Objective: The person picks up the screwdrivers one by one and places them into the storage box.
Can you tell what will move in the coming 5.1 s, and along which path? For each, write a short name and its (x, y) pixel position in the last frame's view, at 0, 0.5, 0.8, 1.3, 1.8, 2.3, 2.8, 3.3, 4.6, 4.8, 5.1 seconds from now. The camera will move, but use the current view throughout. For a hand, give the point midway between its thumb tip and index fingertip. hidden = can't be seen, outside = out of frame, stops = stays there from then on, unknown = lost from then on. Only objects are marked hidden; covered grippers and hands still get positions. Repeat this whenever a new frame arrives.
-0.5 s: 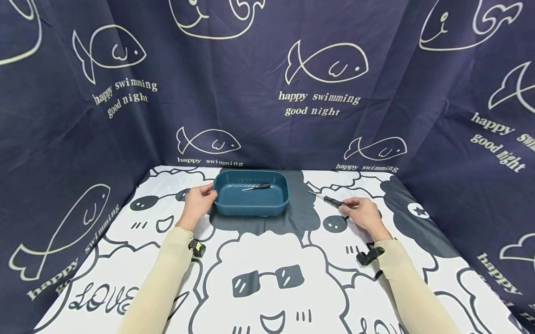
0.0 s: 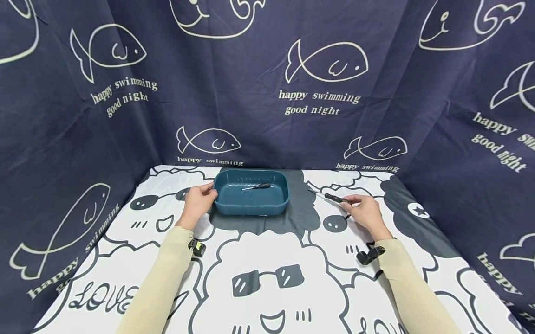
black-handled screwdriver: (329, 196) (327, 191) (326, 188) (323, 187) (316, 185) (304, 184) (290, 181) (272, 182) (253, 184) stops
right hand: (349, 202) (348, 198) (347, 195) (343, 193) (336, 191) (324, 189) (309, 187) (291, 188) (272, 187) stops

